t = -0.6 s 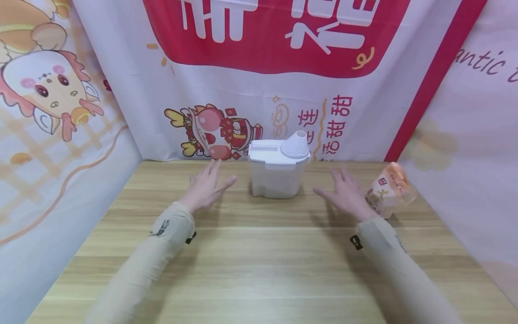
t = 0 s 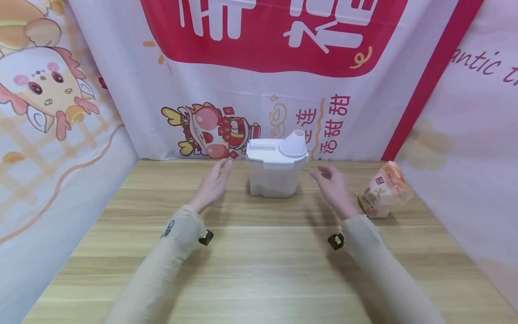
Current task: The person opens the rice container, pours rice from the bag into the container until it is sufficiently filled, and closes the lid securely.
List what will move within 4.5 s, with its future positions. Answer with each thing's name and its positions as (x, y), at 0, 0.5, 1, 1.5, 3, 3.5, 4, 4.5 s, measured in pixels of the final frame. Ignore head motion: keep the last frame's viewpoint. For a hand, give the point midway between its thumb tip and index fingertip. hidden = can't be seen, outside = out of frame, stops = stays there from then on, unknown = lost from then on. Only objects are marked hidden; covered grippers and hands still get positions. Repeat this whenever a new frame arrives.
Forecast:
translucent rice container with white lid: (276, 167) (276, 167) (276, 167) (275, 166) (275, 174) (275, 181) stops
left hand: (225, 159) (228, 149) (241, 141) (248, 140) (248, 151) (247, 159) (246, 162) (250, 168)
right hand: (310, 168) (305, 164) (305, 155) (299, 154) (299, 165) (299, 171) stops

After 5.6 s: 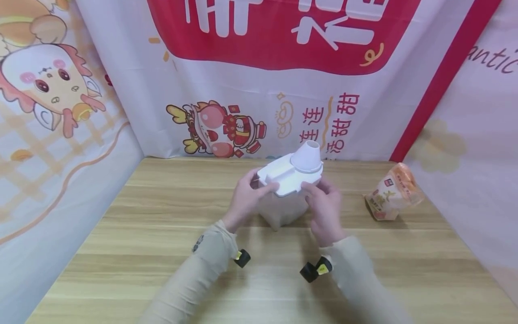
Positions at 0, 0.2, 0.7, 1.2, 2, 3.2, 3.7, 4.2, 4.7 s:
left hand: (268, 176) (261, 169) (259, 170) (258, 176) (265, 189) (264, 196) (264, 196) (264, 196) (253, 186)

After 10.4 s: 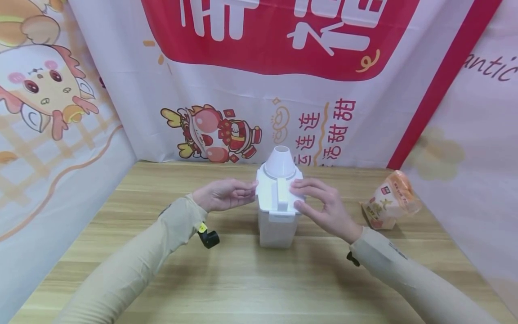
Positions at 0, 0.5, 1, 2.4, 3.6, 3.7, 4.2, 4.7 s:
left hand: (253, 183) (253, 182) (253, 182) (266, 204) (267, 206) unknown
right hand: (289, 198) (290, 198) (290, 198) (288, 197) (309, 197) (309, 196) (308, 193) (308, 192)

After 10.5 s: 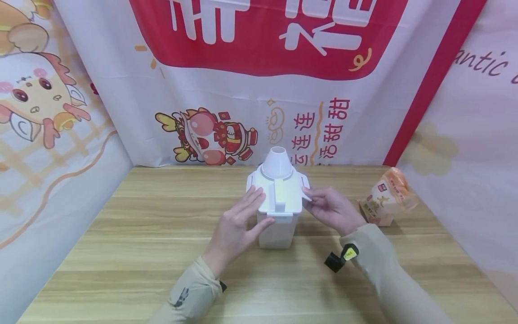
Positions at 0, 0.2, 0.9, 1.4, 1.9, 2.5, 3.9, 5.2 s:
right hand: (299, 187) (299, 187) (300, 186) (300, 187) (300, 187) (299, 187) (297, 169) (290, 168)

